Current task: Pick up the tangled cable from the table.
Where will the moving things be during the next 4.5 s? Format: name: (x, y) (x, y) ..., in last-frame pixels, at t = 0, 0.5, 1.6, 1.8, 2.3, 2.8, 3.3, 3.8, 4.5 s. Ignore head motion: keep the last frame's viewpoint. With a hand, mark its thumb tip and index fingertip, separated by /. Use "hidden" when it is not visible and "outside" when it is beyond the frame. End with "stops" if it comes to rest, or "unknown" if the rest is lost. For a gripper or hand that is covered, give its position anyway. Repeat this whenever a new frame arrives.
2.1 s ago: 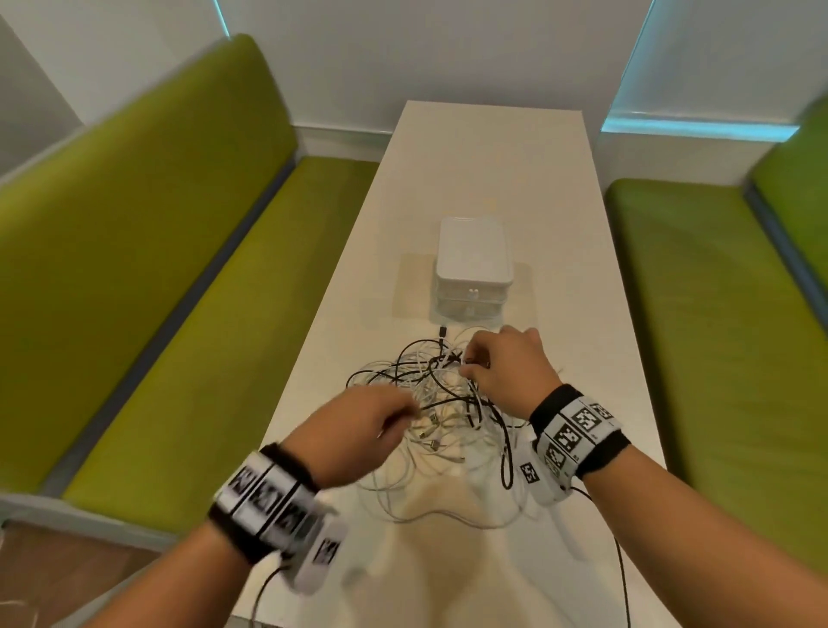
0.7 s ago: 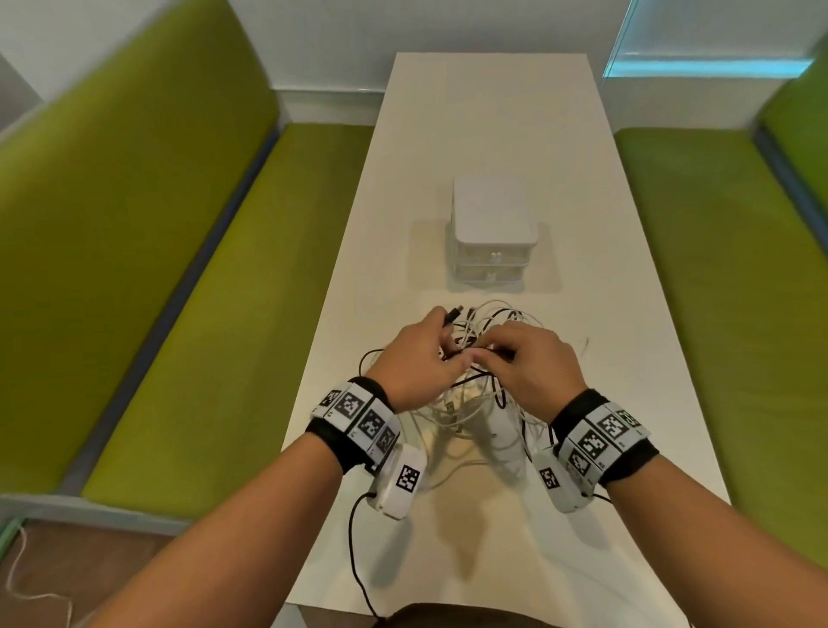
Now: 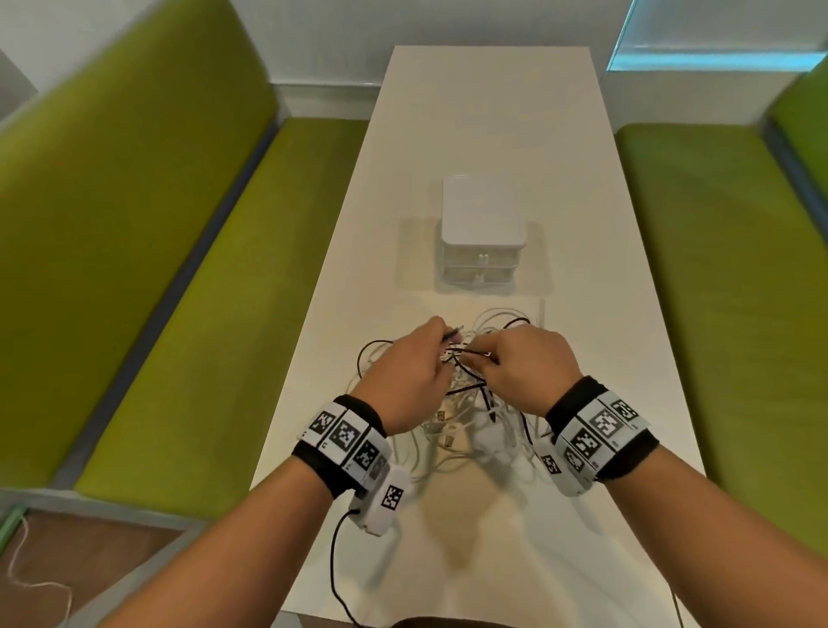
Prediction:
tangled black and white cables: (466, 382) (456, 373) (449, 378) (451, 383) (455, 383) (459, 365) (452, 377) (463, 394) (441, 372)
left hand: (448, 359)/(449, 346) (435, 331)/(400, 340) (439, 345)/(399, 346) (428, 332)/(401, 342) (436, 340)/(432, 330) (440, 329)/(407, 339) (412, 323)/(389, 335) (455, 347)/(444, 335) (437, 330)/(403, 331)
right hand: (462, 350)/(463, 351) (482, 348)/(487, 358) (491, 366)/(467, 359) (461, 340)/(474, 346) (457, 347)/(456, 353) (474, 347)/(475, 348) (475, 316)/(494, 338) (462, 333)/(457, 341) (446, 356)/(439, 352)

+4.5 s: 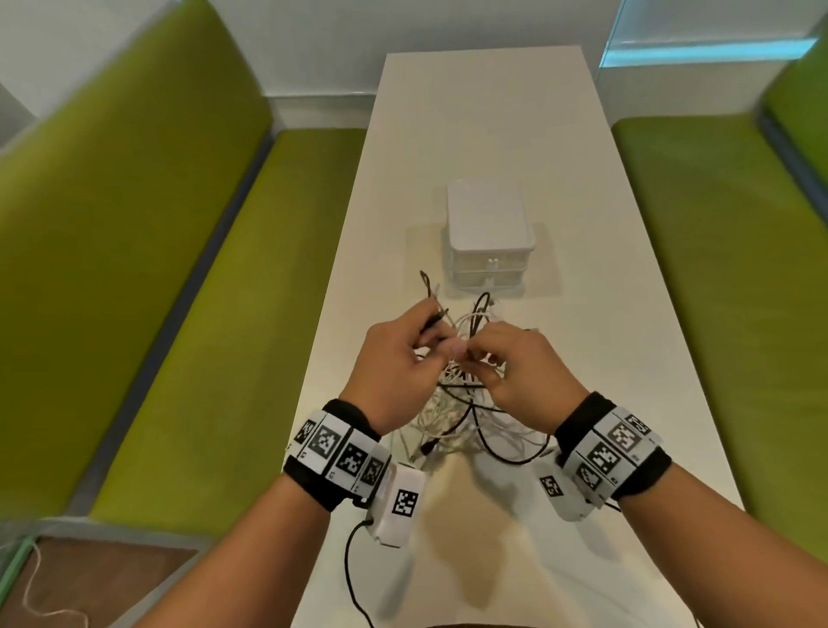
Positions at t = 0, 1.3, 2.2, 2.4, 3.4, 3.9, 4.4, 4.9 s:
tangled black and white cables: (463, 382) (469, 378) (483, 350) (502, 348) (482, 367) (464, 365) (468, 362) (470, 346)
left hand: (458, 339)/(426, 343) (436, 327)/(438, 327) (432, 322)/(407, 331) (439, 326)/(437, 336) (451, 343)/(452, 347) (438, 321)/(433, 326) (463, 338)/(445, 328) (428, 333)/(412, 328)
right hand: (465, 365)/(459, 361) (485, 393)/(479, 389) (484, 329)/(475, 323) (496, 359)/(492, 350) (476, 379)/(490, 356) (490, 381)/(482, 401) (466, 381)/(464, 354) (525, 388)/(494, 397)

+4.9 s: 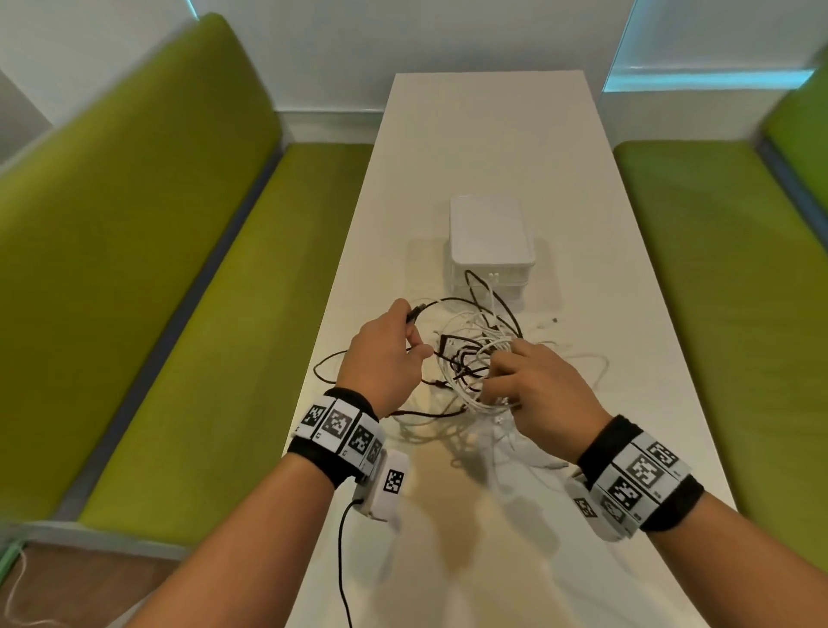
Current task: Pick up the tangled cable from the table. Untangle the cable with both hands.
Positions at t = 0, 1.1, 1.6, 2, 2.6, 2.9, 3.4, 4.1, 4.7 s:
tangled black and white cables: (468, 359) (474, 384) (486, 380) (494, 388) (478, 394) (471, 393) (464, 372) (466, 396) (467, 393)
left hand: (426, 344)/(411, 338) (494, 392)/(453, 353) (460, 365)/(449, 341) (445, 363)/(420, 332) (460, 359)/(455, 345) (455, 353)/(419, 341) (420, 339)/(412, 348) (460, 338)/(450, 341) (451, 345)/(432, 357)
right hand: (522, 403)/(491, 411) (489, 367)/(481, 368) (516, 358)/(512, 354) (519, 338)/(503, 330) (493, 396)/(494, 382) (496, 389)/(476, 383) (479, 406)/(479, 396) (507, 389)/(486, 406) (495, 395)/(482, 372)

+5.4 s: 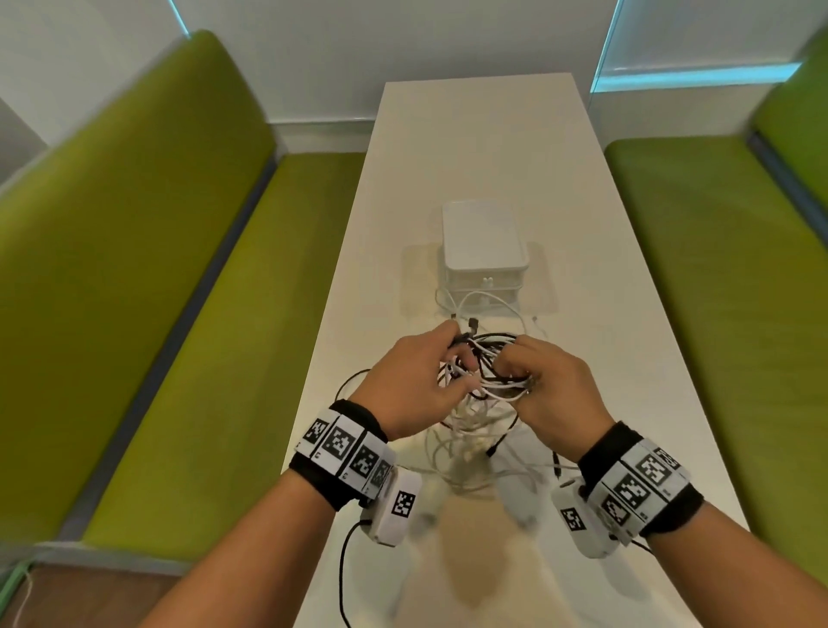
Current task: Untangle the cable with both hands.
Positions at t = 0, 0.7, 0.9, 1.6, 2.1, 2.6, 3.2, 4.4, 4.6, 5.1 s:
tangled black and white cables: (481, 382) (470, 399) (470, 397) (478, 407) (458, 399) (466, 394) (484, 390) (491, 385) (475, 393) (478, 397)
left hand: (481, 378)/(463, 360) (454, 373)/(434, 364) (453, 355)/(443, 356) (480, 399)/(450, 374) (424, 369)/(409, 350) (443, 383)/(415, 357) (448, 366)/(408, 374) (435, 365)/(414, 369) (463, 371)/(439, 363) (468, 380)/(440, 363)
right hand: (497, 394)/(509, 384) (484, 376)/(498, 370) (479, 384)/(468, 338) (499, 363)/(496, 371) (491, 378)/(502, 384) (484, 378)/(499, 377) (524, 337)/(507, 328) (517, 354)/(516, 354) (500, 355)/(498, 358) (503, 363)/(495, 359)

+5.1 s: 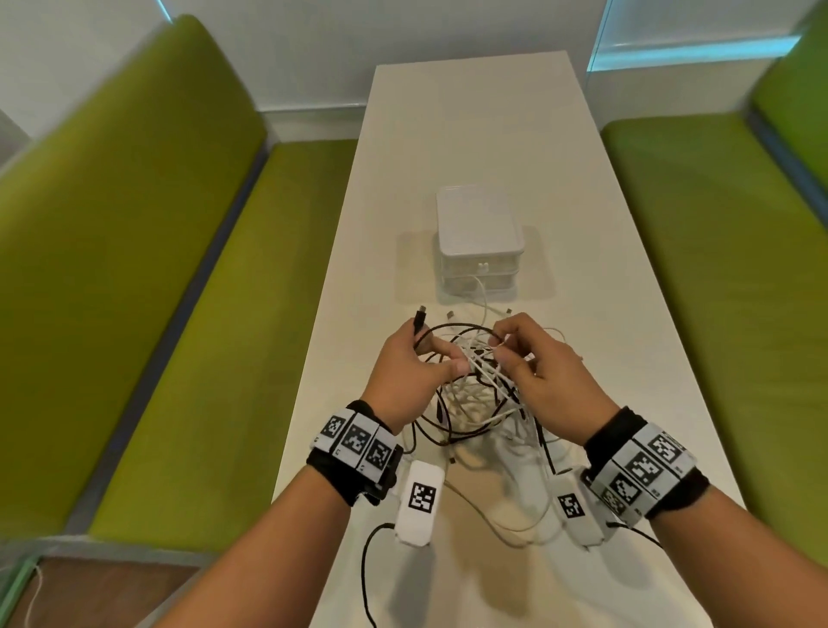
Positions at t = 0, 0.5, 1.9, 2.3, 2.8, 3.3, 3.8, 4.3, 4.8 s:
tangled black and white cables: (475, 382) (485, 382) (476, 380) (474, 386) (475, 396) (471, 399) stops
left hand: (465, 366)/(436, 349) (442, 327)/(404, 340) (462, 336)/(448, 347) (428, 320)/(421, 332) (456, 369)/(443, 358) (435, 326)/(417, 336) (444, 336)/(425, 341) (458, 337)/(435, 345) (443, 321)/(426, 330)
right hand: (499, 348)/(491, 344) (507, 340)/(480, 321) (505, 371)/(496, 360) (492, 405)/(474, 371) (505, 387)/(488, 381) (503, 395)/(490, 376) (475, 389)/(494, 392) (462, 388)/(491, 379) (492, 378)/(486, 361)

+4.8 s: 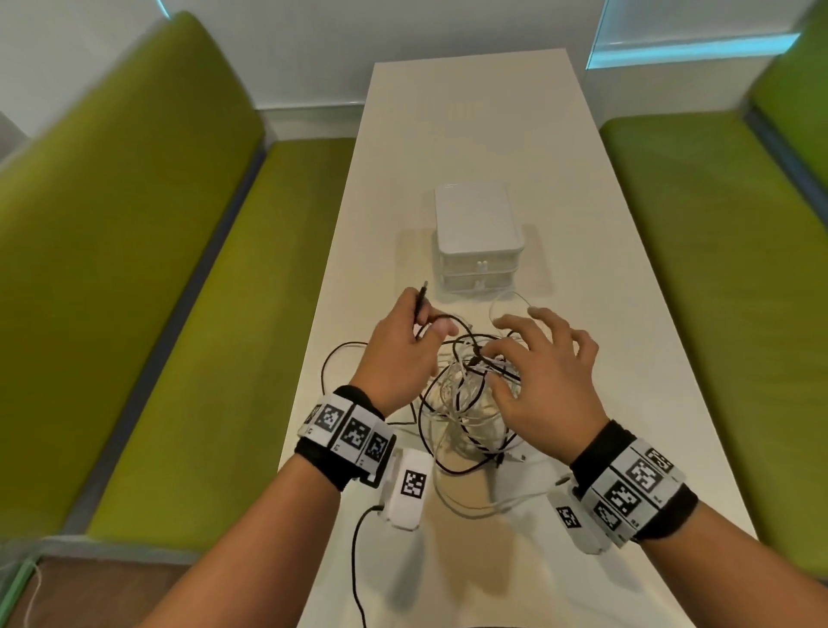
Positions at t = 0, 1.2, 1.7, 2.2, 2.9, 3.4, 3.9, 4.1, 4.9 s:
tangled black and white cables: (470, 401) (486, 402) (490, 399) (489, 389) (473, 387) (475, 383) (462, 398) (476, 423) (468, 419)
left hand: (442, 320)/(425, 329) (273, 385)/(255, 378) (343, 347)/(326, 351) (512, 405)/(484, 333) (443, 386)/(418, 369) (433, 385)/(418, 370) (433, 319)/(442, 346) (465, 347)/(493, 356) (446, 348)/(465, 353)
right hand: (491, 377)/(485, 360) (576, 310)/(555, 300) (562, 333)/(559, 341) (499, 338)/(491, 318) (530, 445)/(521, 441) (561, 430)/(543, 430) (503, 369)/(492, 353) (482, 329)/(485, 314) (475, 375)/(471, 360)

